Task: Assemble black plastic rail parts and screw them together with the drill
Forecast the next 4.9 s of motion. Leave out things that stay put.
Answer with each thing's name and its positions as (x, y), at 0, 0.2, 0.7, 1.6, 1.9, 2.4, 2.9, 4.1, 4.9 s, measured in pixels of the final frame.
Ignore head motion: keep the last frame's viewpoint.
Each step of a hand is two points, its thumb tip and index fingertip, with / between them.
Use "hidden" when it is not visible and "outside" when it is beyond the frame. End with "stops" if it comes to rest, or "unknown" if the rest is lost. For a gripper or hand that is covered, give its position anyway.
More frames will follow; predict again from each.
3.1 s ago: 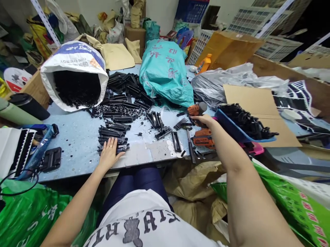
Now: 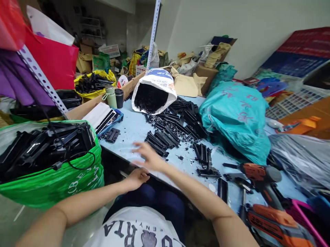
bunch of assembled black rails: (161, 142) (161, 142) (153, 148) (117, 128) (63, 138) (38, 149) (52, 141) hidden hidden
left hand: (150, 175)/(150, 177) (154, 163)/(153, 163) (150, 147)/(147, 148) unknown

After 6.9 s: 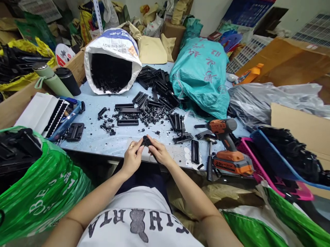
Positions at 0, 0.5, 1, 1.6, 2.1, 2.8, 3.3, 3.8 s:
black plastic rail channel: (148, 142) (149, 149) (146, 143) (144, 143) (142, 144) (141, 146) (140, 147) (143, 146)
short black plastic link: (142, 143) (141, 143) hidden hidden hidden hidden hidden (133, 154)
long black plastic arm: hidden hidden hidden (173, 130) (157, 158) (157, 159) (156, 150) (160, 152)
left hand: (142, 146)/(143, 137) (142, 145)/(146, 136) (143, 145)/(146, 139) (149, 140)/(148, 129) (148, 146)/(152, 141) (153, 161)/(152, 145) (152, 153)/(151, 145) (141, 129)/(142, 128)
right hand: (149, 148)/(145, 136) (152, 140)/(151, 131) (186, 106)/(189, 105) (181, 141)/(179, 130) (161, 162)/(162, 157) (159, 157)/(161, 155) (161, 151)/(161, 150) (160, 133)/(156, 132)

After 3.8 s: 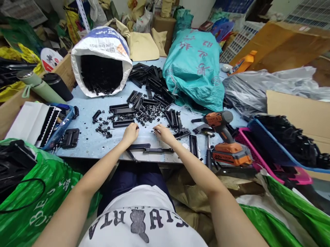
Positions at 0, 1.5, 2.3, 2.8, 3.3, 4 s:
black plastic rail channel: (139, 146) (141, 147) (156, 197) (142, 129) (137, 126) (137, 126)
long black plastic arm: (157, 150) (151, 148) (166, 202) hidden hidden hidden
black plastic rail channel: hidden hidden hidden (171, 116) (141, 140) (148, 139)
short black plastic link: (96, 115) (96, 115) (96, 115) (96, 115) (90, 118) (137, 134)
left hand: (136, 129)/(138, 128) (147, 153)/(145, 144) (139, 183)/(151, 185) (147, 134)/(143, 124) (95, 114)/(93, 112) (134, 137)/(136, 130)
right hand: (155, 131)/(152, 130) (152, 152)/(147, 144) (162, 180)/(148, 175) (170, 113)/(173, 114) (144, 143)/(146, 135) (144, 136)/(142, 125)

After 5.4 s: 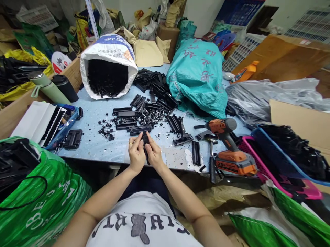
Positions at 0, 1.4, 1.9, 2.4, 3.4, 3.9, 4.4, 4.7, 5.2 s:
black plastic rail channel: (146, 145) (142, 147) (142, 147) (142, 147) (141, 149) stops
short black plastic link: (141, 140) (133, 154) stops
long black plastic arm: hidden hidden hidden hidden (180, 111) (155, 161) (155, 158) (155, 156) (158, 156)
left hand: (139, 141)/(141, 133) (136, 157)/(135, 145) unknown

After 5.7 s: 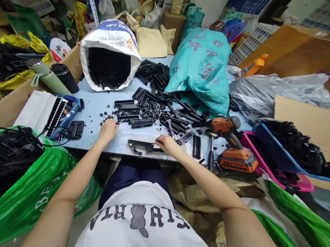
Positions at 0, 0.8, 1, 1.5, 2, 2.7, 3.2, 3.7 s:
black plastic rail channel: (141, 143) (143, 144) (143, 144) (145, 147) (152, 175) (145, 140) (140, 129) (140, 129)
long black plastic arm: (157, 150) (153, 151) (153, 151) (155, 151) (163, 179) hidden hidden hidden
black plastic rail channel: hidden hidden hidden hidden hidden hidden (143, 95) (148, 134)
short black plastic link: (82, 104) (82, 104) (82, 104) (82, 104) (82, 104) (82, 104) (84, 102) (127, 126)
left hand: (118, 126)/(117, 125) (130, 139)/(131, 142) (131, 141)/(132, 140) (150, 155)/(150, 145) (147, 160)/(144, 161) (153, 147)/(150, 134) (100, 94)/(96, 92) (129, 127)/(130, 128)
right hand: (154, 143)/(155, 144) (152, 149)/(152, 138) (154, 149)/(152, 139) (154, 154)/(151, 146) (166, 168)/(167, 164) (148, 109)/(148, 109) (142, 98)/(147, 94) (146, 138)/(145, 132)

